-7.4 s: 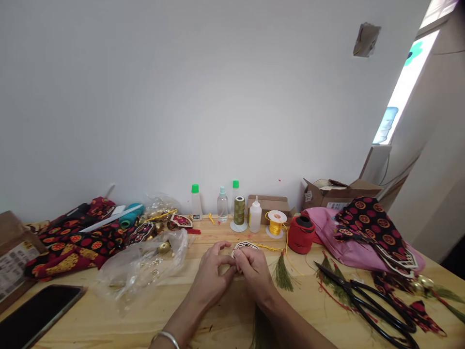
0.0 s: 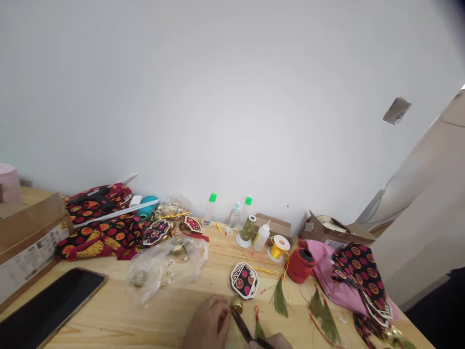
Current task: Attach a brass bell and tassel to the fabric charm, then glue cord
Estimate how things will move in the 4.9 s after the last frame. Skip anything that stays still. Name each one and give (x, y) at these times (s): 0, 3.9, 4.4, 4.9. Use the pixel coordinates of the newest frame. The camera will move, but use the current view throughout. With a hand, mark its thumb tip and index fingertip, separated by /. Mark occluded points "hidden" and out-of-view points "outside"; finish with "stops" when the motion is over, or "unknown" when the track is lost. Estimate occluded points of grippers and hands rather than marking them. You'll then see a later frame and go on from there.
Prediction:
brass bell: (237, 305) (232, 316) (237, 318) (242, 320)
left hand: (227, 310)/(231, 318) (222, 325)/(230, 317) unknown

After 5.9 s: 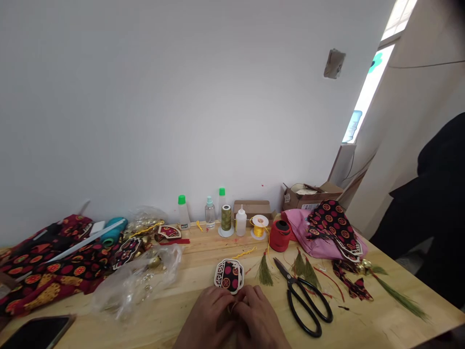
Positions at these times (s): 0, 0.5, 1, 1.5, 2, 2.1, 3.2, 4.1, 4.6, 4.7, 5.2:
patterned fabric charm with white frame: (229, 276) (229, 276) (224, 270) (229, 276) (229, 274) (229, 276) (231, 284) (235, 285) (234, 287) stops
brass bell: (232, 310) (233, 314) (218, 282) (220, 272) (220, 276) hidden hidden hidden hidden hidden hidden
left hand: (236, 322)/(239, 307) (233, 328)/(236, 309) (222, 284)/(224, 272) (229, 274)/(229, 276) (226, 275)/(230, 271) (225, 275)/(229, 271) (223, 269)/(226, 274) (226, 274)/(230, 272) (225, 276)/(228, 275) stops
right hand: (241, 324)/(230, 316) (233, 335)/(234, 325) (226, 283)/(224, 280) (228, 267)/(230, 271) (226, 266)/(230, 269) (226, 266)/(229, 269) (225, 266)/(226, 264) (228, 264)/(230, 268) (226, 269)/(230, 268) stops

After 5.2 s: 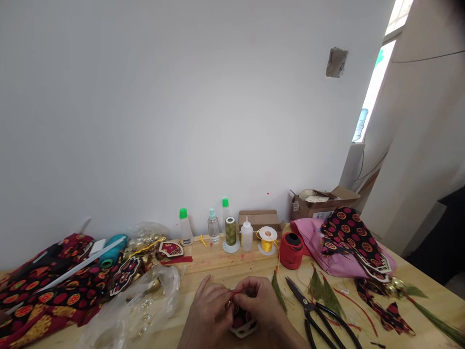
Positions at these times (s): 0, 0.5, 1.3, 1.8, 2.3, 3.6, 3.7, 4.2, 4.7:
left hand: (228, 302)/(237, 301) (228, 301)/(237, 300) (228, 302)/(232, 311) (229, 305)/(232, 315) (229, 306)/(233, 319) (231, 306)/(236, 314) (231, 306)/(236, 314) (232, 303)/(238, 308) (232, 304)/(240, 310)
right hand: (230, 299)/(236, 296) (233, 294)/(239, 293) (232, 299)/(231, 300) (236, 299)/(231, 301) (235, 298)/(230, 301) (233, 301)/(228, 305) (233, 302)/(228, 306) (235, 298)/(230, 302) (234, 297)/(229, 302)

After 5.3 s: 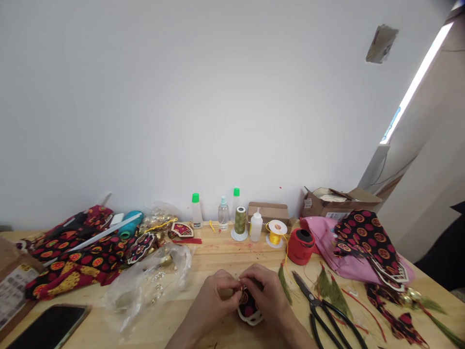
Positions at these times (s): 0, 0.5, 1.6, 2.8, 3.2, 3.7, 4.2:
left hand: (240, 291)/(246, 299) (239, 290)/(243, 295) (239, 280)/(243, 282) (235, 283)/(242, 286) (234, 280)/(239, 285) (235, 280)/(237, 289) (234, 280)/(238, 289)

